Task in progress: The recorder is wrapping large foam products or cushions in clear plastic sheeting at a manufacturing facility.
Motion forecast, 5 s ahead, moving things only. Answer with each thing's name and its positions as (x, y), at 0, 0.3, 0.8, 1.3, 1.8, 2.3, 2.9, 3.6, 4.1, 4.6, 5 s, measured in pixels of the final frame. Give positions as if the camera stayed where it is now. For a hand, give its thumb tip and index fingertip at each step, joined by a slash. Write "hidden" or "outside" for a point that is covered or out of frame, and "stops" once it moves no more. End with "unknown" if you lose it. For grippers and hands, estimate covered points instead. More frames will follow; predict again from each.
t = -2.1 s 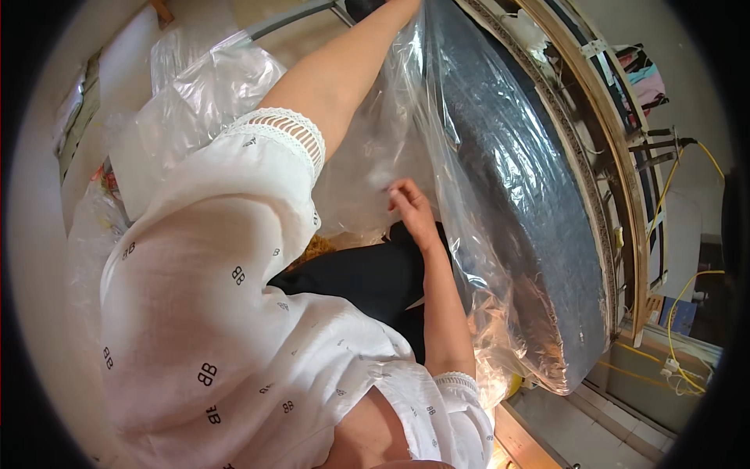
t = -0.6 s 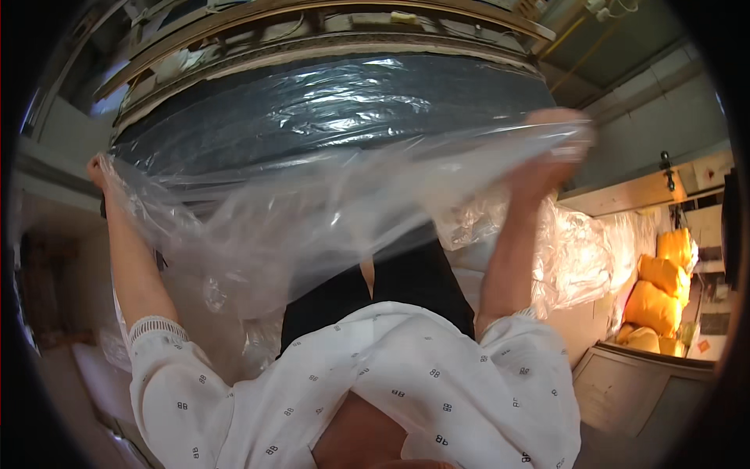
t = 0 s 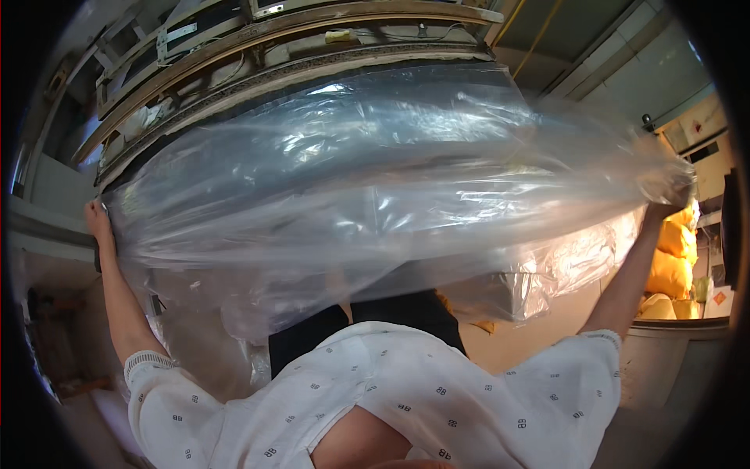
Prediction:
large clear plastic bag: (363, 205) (370, 197) (353, 202) (348, 199) (345, 212) (302, 194) (324, 182) (324, 182) (335, 220) (372, 198) (392, 189)
left hand: (109, 189)/(109, 190) (91, 213)/(89, 214) (90, 235)/(87, 237) (91, 235)/(88, 239) (66, 289)/(67, 288) (70, 234)/(72, 230) (97, 179)/(95, 184) (78, 200)/(83, 201) (60, 229)/(53, 227) (282, 108)/(276, 107) (206, 153)/(203, 155)
right hand: (685, 183)/(690, 172) (593, 91)/(595, 73) (497, 88)/(512, 73) (503, 68)/(504, 70) (481, 87)/(483, 87) (517, 43)/(515, 42) (488, 44)/(491, 45) (500, 39)/(509, 46) (534, 167)/(534, 167) (477, 205)/(477, 202) (525, 142)/(517, 154)

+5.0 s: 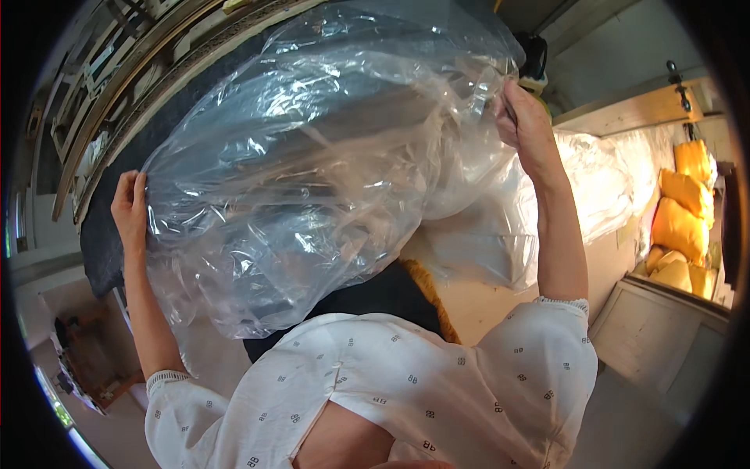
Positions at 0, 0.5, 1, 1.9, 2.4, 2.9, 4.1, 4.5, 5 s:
large clear plastic bag: (322, 176) (272, 181) (266, 200) (240, 247) (217, 206) (219, 187) (205, 231) (202, 282) (182, 312)
left hand: (141, 177)/(140, 178) (131, 201)/(131, 201) (154, 270)/(155, 270) (169, 337)/(173, 336) (90, 223)/(93, 221) (89, 184)/(91, 185) (88, 231)/(80, 223) (246, 153)/(244, 133) (237, 247)/(234, 231)
right hand: (507, 86)/(498, 104) (411, 26)/(417, 22) outside (232, 55)/(239, 50) outside outside (279, 64)/(286, 78) (296, 149)/(292, 156) (264, 266)/(239, 244)

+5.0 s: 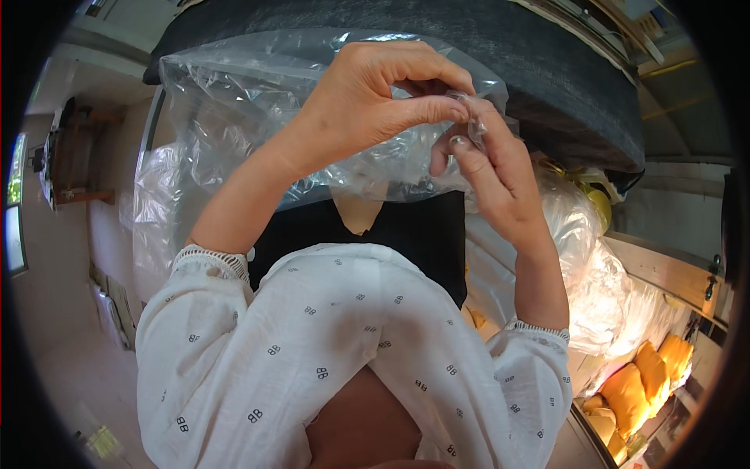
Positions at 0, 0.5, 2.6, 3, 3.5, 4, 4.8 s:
large clear plastic bag: (311, 117) (274, 111) hidden hidden hidden hidden hidden
large clear plastic bag: hidden hidden (305, 113) (350, 100) (336, 96) (336, 96) (412, 99)
left hand: (452, 111)/(462, 97) (60, 149)/(46, 143) (149, 30)/(150, 31) (179, 9)/(189, 10) (181, 10)/(182, 11) (177, 15)/(177, 18) (156, 34)/(153, 38)
right hand: (461, 143)/(447, 110) (547, 105)/(540, 106) (407, 141)/(435, 135) (416, 113)/(424, 111) (563, 58)/(550, 54) (494, 138)/(490, 118) (635, 205)/(652, 200)

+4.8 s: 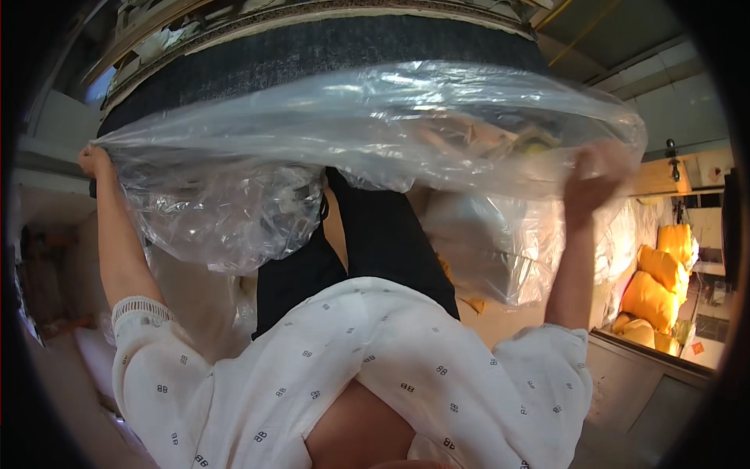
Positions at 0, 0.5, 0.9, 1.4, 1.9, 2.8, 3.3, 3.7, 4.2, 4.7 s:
large clear plastic bag: (346, 141) (336, 135) (330, 141) (310, 202) (290, 198) (331, 119) (305, 180) (300, 185) (291, 204) (294, 197)
left hand: (89, 144)/(87, 149) (85, 156)/(82, 159) (84, 156)/(81, 159) (85, 144)/(80, 149) (90, 142)/(85, 145) (96, 135)/(94, 138) (70, 198)/(72, 195) (47, 218)/(48, 216) (40, 282)/(40, 280) (44, 287)/(44, 285)
right hand: (569, 147)/(581, 137) (486, 60)/(513, 36) (486, 54)/(488, 59) (485, 248)/(485, 254) (430, 152)/(431, 140) (542, 55)/(557, 33) (464, 90)/(467, 86) (463, 89)/(466, 85) (440, 71)/(452, 66) (426, 79)/(433, 74)

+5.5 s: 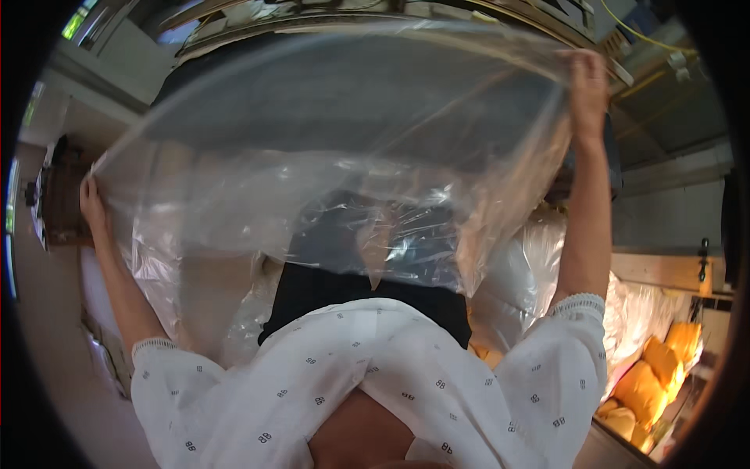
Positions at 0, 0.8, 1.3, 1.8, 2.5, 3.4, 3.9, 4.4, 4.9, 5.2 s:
large clear plastic bag: (340, 158) (386, 133) (384, 129) (379, 128) (433, 155) (376, 172) (409, 161) (380, 170) (370, 164) (411, 146)
left hand: (84, 188)/(85, 181) (186, 42)/(186, 43) (166, 55)/(171, 54) (118, 89)/(117, 90) (466, 61)/(459, 56) (343, 60)/(340, 60) (305, 75)/(300, 75) (294, 54)/(289, 56) (287, 54)/(282, 54) (286, 56)/(282, 56)
right hand: (573, 57)/(567, 54) (579, 76)/(582, 82) (595, 80)/(598, 91) (572, 123)/(573, 119) (609, 126)/(604, 132) (509, 107)/(505, 98) (599, 104)/(600, 96) (548, 149)/(555, 130) (432, 245)/(434, 236) (575, 139)/(565, 150)

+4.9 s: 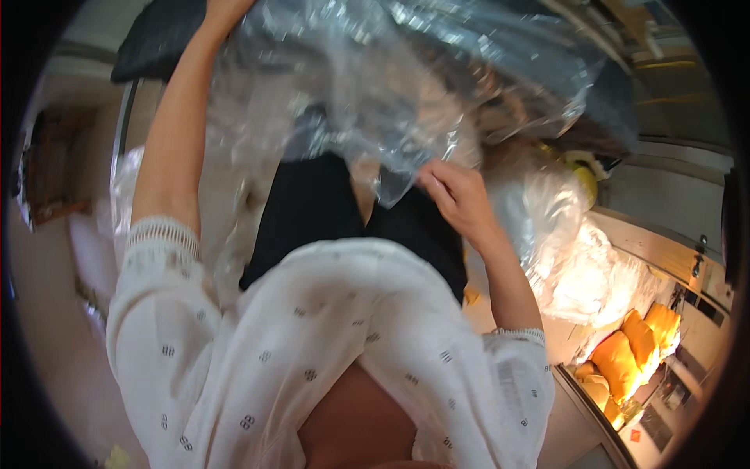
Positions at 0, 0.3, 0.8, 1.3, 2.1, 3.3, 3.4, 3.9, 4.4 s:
large clear plastic bag: (363, 82) (412, 65) (409, 53) (410, 69) (388, 43) (395, 31) (362, 32) (325, 90) (333, 103)
left hand: outside outside outside (162, 64)/(164, 58) outside outside outside (210, 130)/(206, 133) (230, 160)/(219, 160)
right hand: (432, 176)/(434, 166) (595, 87)/(582, 97) (550, 55)/(563, 36) (558, 57)/(567, 49) (577, 11)/(580, 13) (596, 23)/(588, 30) (589, 29)/(581, 28) (487, 170)/(509, 118) (419, 152)/(438, 99)

